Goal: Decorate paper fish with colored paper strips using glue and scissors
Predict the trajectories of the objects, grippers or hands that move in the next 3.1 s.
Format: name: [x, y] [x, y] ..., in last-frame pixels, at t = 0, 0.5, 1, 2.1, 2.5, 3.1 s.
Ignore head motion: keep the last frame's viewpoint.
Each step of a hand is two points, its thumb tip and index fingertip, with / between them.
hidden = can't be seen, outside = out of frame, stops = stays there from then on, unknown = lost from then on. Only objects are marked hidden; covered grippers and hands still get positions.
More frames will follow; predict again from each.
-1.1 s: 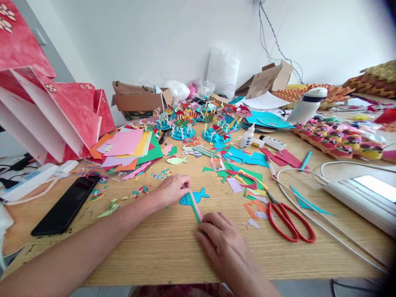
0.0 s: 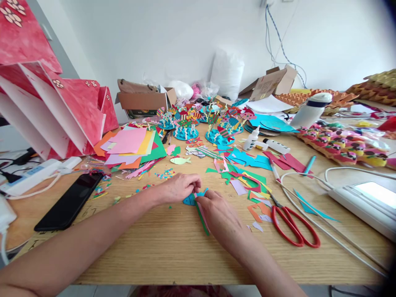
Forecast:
left hand: [192, 187]/[200, 192] [193, 188]/[199, 192] [192, 187]/[199, 191] [146, 168]/[147, 170] [146, 166]/[143, 169] [142, 162]/[142, 168]
right hand: [202, 204]/[199, 209] [204, 207]/[198, 210] [211, 221]/[202, 224] [228, 241]/[218, 233] unknown

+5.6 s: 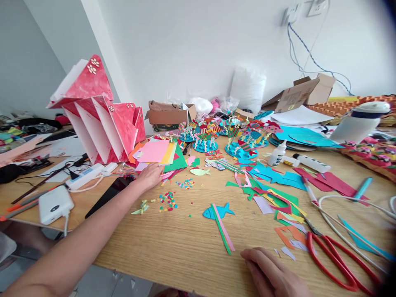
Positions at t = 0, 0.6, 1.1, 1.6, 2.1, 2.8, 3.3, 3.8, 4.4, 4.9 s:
thin pink paper strip: hidden hidden [195, 183] [221, 208] [223, 205] [228, 209] [234, 215] [223, 216] [176, 180] [176, 183]
left hand: [162, 176]/[162, 176] [160, 176]/[160, 177] [192, 186]/[188, 186] [215, 206]/[212, 208] [217, 189]/[216, 198] [223, 201]/[217, 205] [227, 202]/[219, 206] [215, 199]/[209, 202] [168, 177]/[169, 179] [161, 179]/[162, 181]

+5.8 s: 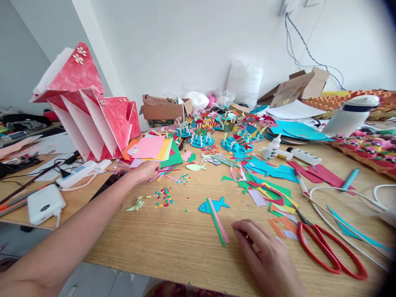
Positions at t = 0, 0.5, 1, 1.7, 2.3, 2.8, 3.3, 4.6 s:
pink paper strip: hidden hidden hidden hidden [154, 170] [172, 175] [222, 211] [213, 210]
left hand: [155, 174]/[156, 175] [155, 170]/[155, 173] [156, 169]/[155, 172] [154, 177]/[152, 179] [148, 172]/[149, 174] [167, 175]/[165, 177] [214, 202]/[208, 202] [209, 198]/[204, 198]
right hand: [240, 230]/[233, 232] [240, 231]/[233, 233] [239, 230]/[232, 234] [238, 231]/[231, 235] [236, 231]/[230, 234] [238, 224]/[231, 223] [233, 221]/[229, 222] [223, 226]/[215, 231]

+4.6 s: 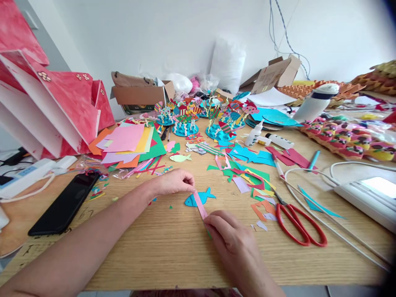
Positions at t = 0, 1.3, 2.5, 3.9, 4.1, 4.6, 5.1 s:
pink paper strip: [200, 205] [197, 206] [197, 206] [198, 211] [198, 212] [198, 213] [200, 217]
left hand: [195, 191]/[190, 192] [193, 191]/[189, 193] [191, 191]/[189, 193] [191, 187]/[190, 188] [191, 177]/[193, 179] [198, 190]/[203, 193] [196, 190]/[202, 194]
right hand: [211, 221]/[203, 227] [205, 222]/[199, 228] [205, 222]/[199, 228] [208, 234]/[203, 238] [212, 223]/[210, 234] [205, 213]/[197, 214] [205, 217]/[201, 222]

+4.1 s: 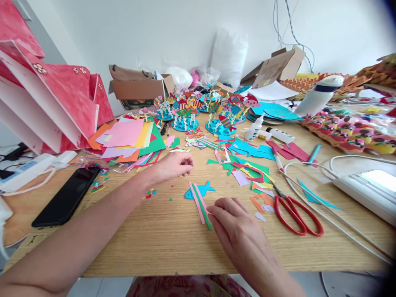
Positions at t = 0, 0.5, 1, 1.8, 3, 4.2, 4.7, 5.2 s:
pink paper strip: [197, 204] [198, 205] [199, 209] [199, 208] [200, 212] stops
left hand: [191, 171]/[193, 172] [197, 183]/[202, 186] [196, 183]/[201, 187] [190, 183]/[195, 187] [192, 188]/[200, 192] [151, 160]/[152, 160] [147, 155]/[149, 157] [144, 158]/[148, 157]
right hand: [211, 214]/[209, 224] [204, 205]/[197, 206] [205, 209]/[200, 214] [208, 213]/[200, 216] [203, 205]/[197, 207] [230, 220]/[225, 222] [230, 220]/[226, 225] [230, 219]/[226, 221]

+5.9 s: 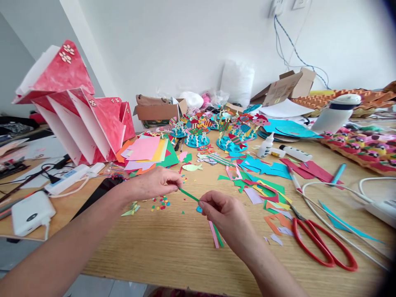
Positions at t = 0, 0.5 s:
green paper strip: [190, 196] [213, 195]
left hand: [176, 189]/[179, 193] [163, 166]/[165, 166]
right hand: [201, 204]/[199, 211] [231, 211]/[230, 221]

